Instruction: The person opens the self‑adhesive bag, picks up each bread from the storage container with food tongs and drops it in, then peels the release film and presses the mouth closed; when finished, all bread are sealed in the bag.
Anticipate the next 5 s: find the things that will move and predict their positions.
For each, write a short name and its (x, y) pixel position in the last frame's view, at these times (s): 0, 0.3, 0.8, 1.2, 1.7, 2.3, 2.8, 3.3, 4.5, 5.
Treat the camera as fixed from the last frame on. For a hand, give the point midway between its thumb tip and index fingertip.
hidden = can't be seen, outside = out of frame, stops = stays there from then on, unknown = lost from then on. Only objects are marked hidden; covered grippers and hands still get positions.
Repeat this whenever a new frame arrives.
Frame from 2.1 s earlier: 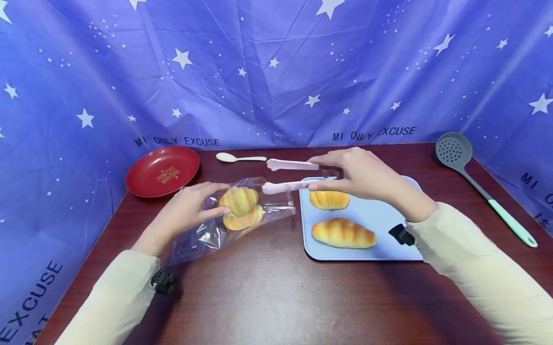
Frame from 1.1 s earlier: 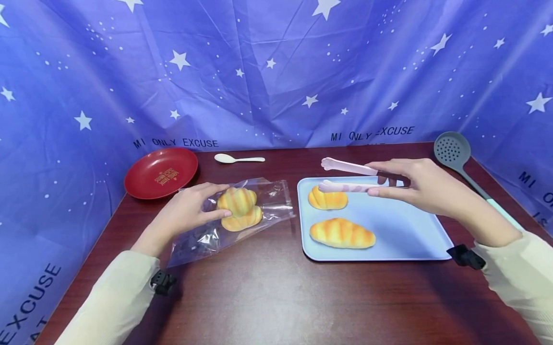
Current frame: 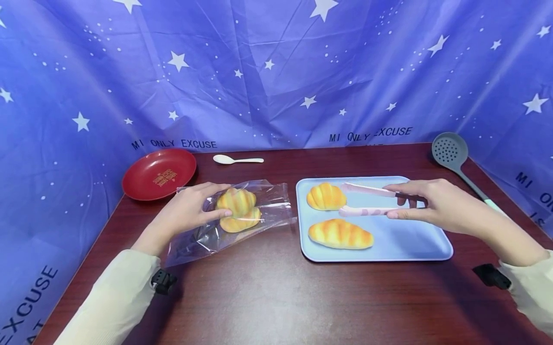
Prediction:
pink-tipped food tongs: (387, 201) (398, 217) (396, 230) (396, 236) (393, 233) (385, 203) (349, 195) (327, 189) (303, 193) (302, 199)
long striped bread roll: (340, 234) (340, 234) (340, 234) (340, 234) (339, 231) (329, 199) (296, 196) (278, 192) (257, 203) (254, 213)
small croissant bread: (237, 201) (237, 201) (237, 201) (237, 201) (237, 201) (237, 201) (237, 201) (237, 201) (222, 205) (220, 208)
small croissant bread: (240, 221) (240, 221) (240, 221) (240, 221) (240, 221) (240, 221) (240, 221) (240, 221) (236, 223) (228, 226)
right hand: (393, 204) (402, 219) (399, 232) (396, 237) (394, 235) (388, 205) (349, 195) (328, 190) (306, 194) (305, 201)

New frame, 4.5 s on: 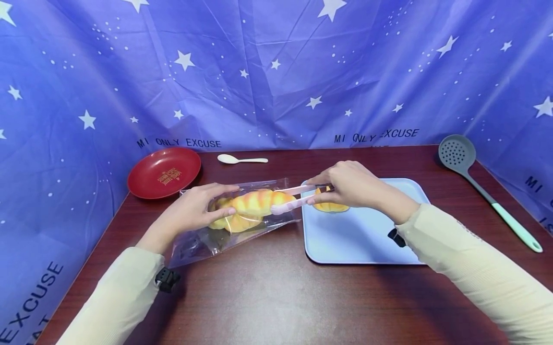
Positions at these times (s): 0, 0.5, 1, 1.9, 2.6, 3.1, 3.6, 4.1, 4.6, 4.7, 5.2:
pink-tipped food tongs: (308, 195) (307, 200) (296, 204) (297, 201) (329, 188) (362, 185) (381, 189) (379, 194) (376, 198) stops
long striped bread roll: (262, 203) (259, 213) (252, 218) (249, 234) stops
small croissant bread: (226, 205) (224, 208) (222, 209) (217, 222) stops
right hand: (311, 195) (310, 202) (298, 206) (298, 203) (334, 189) (366, 185) (382, 189) (378, 193) (376, 199) stops

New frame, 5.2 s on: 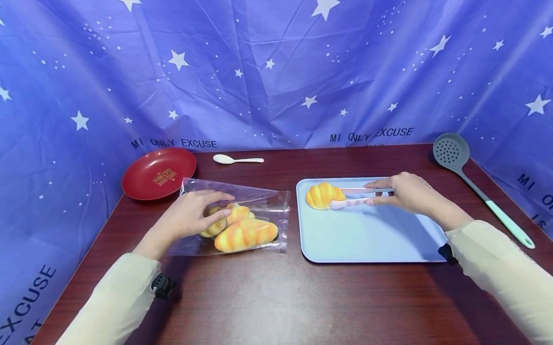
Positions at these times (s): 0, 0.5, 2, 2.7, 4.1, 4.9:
pink-tipped food tongs: (371, 196) (374, 193) (315, 201) (313, 201) (287, 205) (291, 204)
small croissant bread: (326, 196) (328, 190) (270, 203) (268, 204) (243, 204) (246, 206)
left hand: (235, 207) (235, 207) (235, 207) (239, 202) (238, 195) (248, 196)
right hand: (371, 197) (374, 193) (316, 201) (314, 202) (289, 205) (292, 205)

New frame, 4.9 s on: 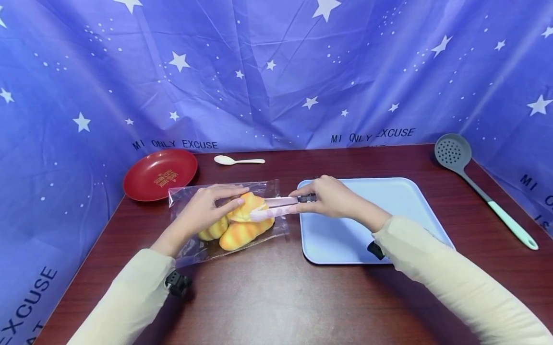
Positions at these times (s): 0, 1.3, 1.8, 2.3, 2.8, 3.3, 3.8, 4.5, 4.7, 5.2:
pink-tipped food tongs: (292, 205) (304, 207) (285, 205) (293, 203) (332, 197) (365, 185) (403, 173) (458, 186) (465, 194) (472, 210)
clear self-adhesive plastic bag: (228, 219) (241, 220) stops
long striped bread roll: (246, 232) (258, 233) (256, 232) stops
small croissant bread: (247, 207) (260, 212) (246, 214) stops
small croissant bread: (213, 228) (225, 227) (218, 230) stops
left hand: (249, 197) (260, 199) (266, 201) (262, 199) stops
right hand: (294, 206) (303, 207) (287, 206) (298, 204) (337, 196) (368, 185) (407, 174) (462, 185) (470, 193) (478, 209)

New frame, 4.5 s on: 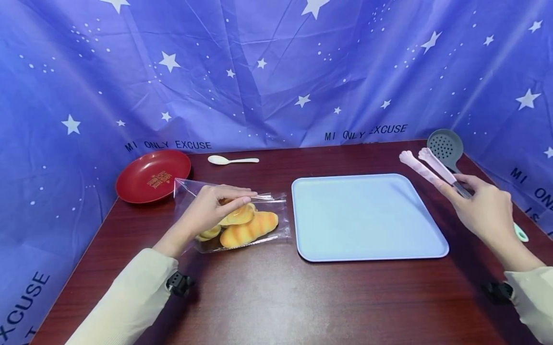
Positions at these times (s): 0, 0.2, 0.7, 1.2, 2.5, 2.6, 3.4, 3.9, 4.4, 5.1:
pink-tipped food tongs: (447, 181) (454, 189) (462, 204) (462, 212) (457, 214) stops
right hand: (453, 180) (461, 188) (470, 204) (467, 216) (413, 199) (396, 201) (302, 232) (282, 244) (279, 252) (275, 240)

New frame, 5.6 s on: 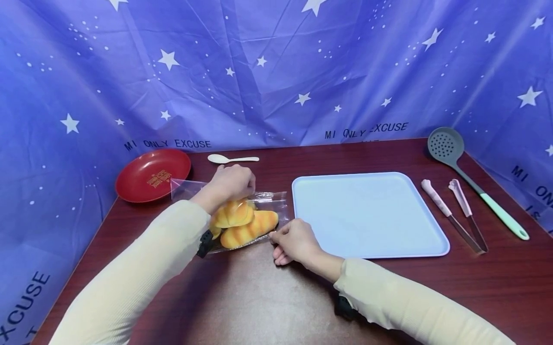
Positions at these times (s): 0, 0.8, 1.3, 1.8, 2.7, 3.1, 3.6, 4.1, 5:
clear self-adhesive plastic bag: (231, 216) (231, 216) (236, 213) (249, 188) (242, 156) (240, 162) (244, 178) (246, 178) (256, 167)
long striped bread roll: (250, 228) (249, 228) (259, 214) (270, 183) (259, 143) (254, 148) (253, 165) (256, 166) (275, 152)
small croissant bread: (233, 214) (232, 214) (233, 209) (241, 197) (239, 173) (238, 180) (243, 197) (247, 198) (261, 181)
small croissant bread: (214, 230) (214, 230) (213, 232) (239, 220) (250, 198) (250, 205) hidden hidden (274, 208)
small croissant bread: hidden hidden (248, 193) (244, 171) (229, 145) (224, 152) (226, 172) (229, 171) (244, 158)
left hand: (253, 194) (252, 195) (245, 176) (229, 159) (205, 148) (201, 154) (214, 166) (221, 165) (217, 151)
right hand: (272, 242) (269, 237) (279, 217) (294, 184) (284, 132) (278, 132) (271, 149) (277, 149) (285, 128)

